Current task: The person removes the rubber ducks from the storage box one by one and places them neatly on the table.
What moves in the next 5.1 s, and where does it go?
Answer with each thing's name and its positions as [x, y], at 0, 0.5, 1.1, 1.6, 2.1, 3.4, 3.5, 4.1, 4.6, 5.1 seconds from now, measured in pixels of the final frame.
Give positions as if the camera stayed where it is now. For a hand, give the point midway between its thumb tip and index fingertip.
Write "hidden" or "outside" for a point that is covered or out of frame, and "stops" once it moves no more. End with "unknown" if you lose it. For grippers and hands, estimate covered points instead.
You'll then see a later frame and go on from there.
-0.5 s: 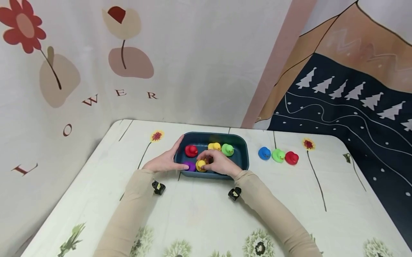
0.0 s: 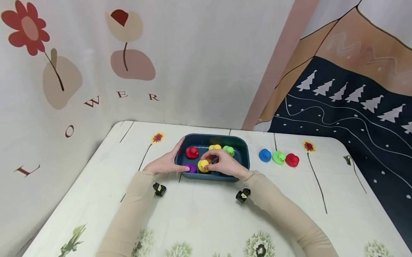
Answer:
yellow rubber duck: [203, 166] [216, 165] [227, 163] [236, 161] [247, 161] [280, 163] [283, 164] [301, 166] [310, 165] [309, 166]
right hand: [197, 165] [209, 164] [222, 162] [231, 160] [242, 159] [276, 162] [280, 162] [298, 164] [307, 162] [306, 163]

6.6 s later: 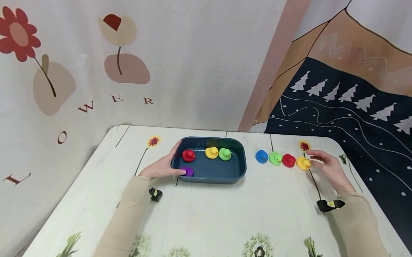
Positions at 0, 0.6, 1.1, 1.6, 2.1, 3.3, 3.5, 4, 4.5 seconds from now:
green rubber duck: [225, 154] [225, 154] [225, 154] [225, 154] [225, 154] [224, 154] [224, 154] [220, 154] [217, 156]
right hand: [303, 154] [288, 155] [273, 154] [257, 153] [243, 150] [217, 149] [216, 150] [213, 151] [210, 154]

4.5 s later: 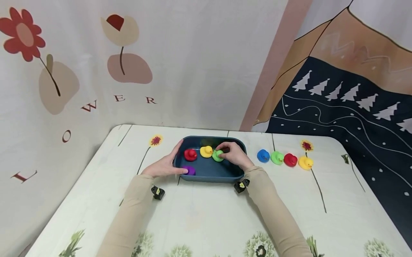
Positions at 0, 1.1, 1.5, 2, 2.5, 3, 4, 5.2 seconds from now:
green rubber duck: [218, 156] [224, 155] [228, 155] [236, 155] [243, 156] [254, 158] [263, 169] [264, 171]
right hand: [212, 153] [219, 152] [223, 152] [231, 152] [240, 153] [250, 155] [260, 166] [260, 165]

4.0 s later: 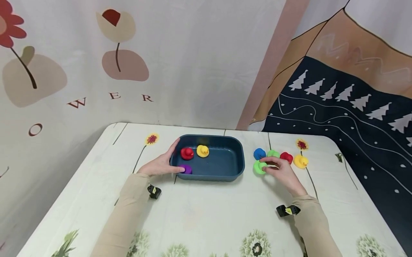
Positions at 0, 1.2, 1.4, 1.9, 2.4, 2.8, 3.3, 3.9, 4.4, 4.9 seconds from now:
right hand: [256, 164] [256, 164] [255, 162] [248, 159] [239, 158] [231, 156] [219, 154] [210, 152] [209, 149] [203, 144]

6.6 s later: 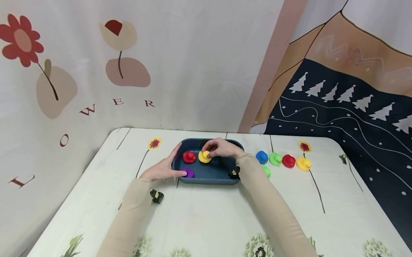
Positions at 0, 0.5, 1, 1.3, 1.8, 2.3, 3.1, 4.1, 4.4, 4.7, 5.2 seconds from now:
yellow rubber duck: [204, 156] [207, 151] [211, 146] [214, 145] [222, 147] [231, 150] [248, 154] [267, 162] [274, 164] [277, 167] [279, 172]
right hand: [199, 155] [201, 149] [206, 144] [209, 143] [218, 146] [228, 148] [245, 152] [264, 159] [270, 162] [274, 164] [274, 169]

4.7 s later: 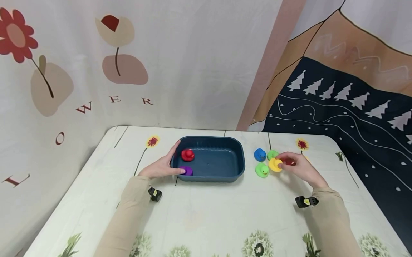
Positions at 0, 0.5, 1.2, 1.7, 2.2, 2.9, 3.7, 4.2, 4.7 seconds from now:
right hand: [272, 162] [273, 167] [274, 168] [272, 161] [261, 158] [236, 155] [210, 165] [195, 168] [181, 169]

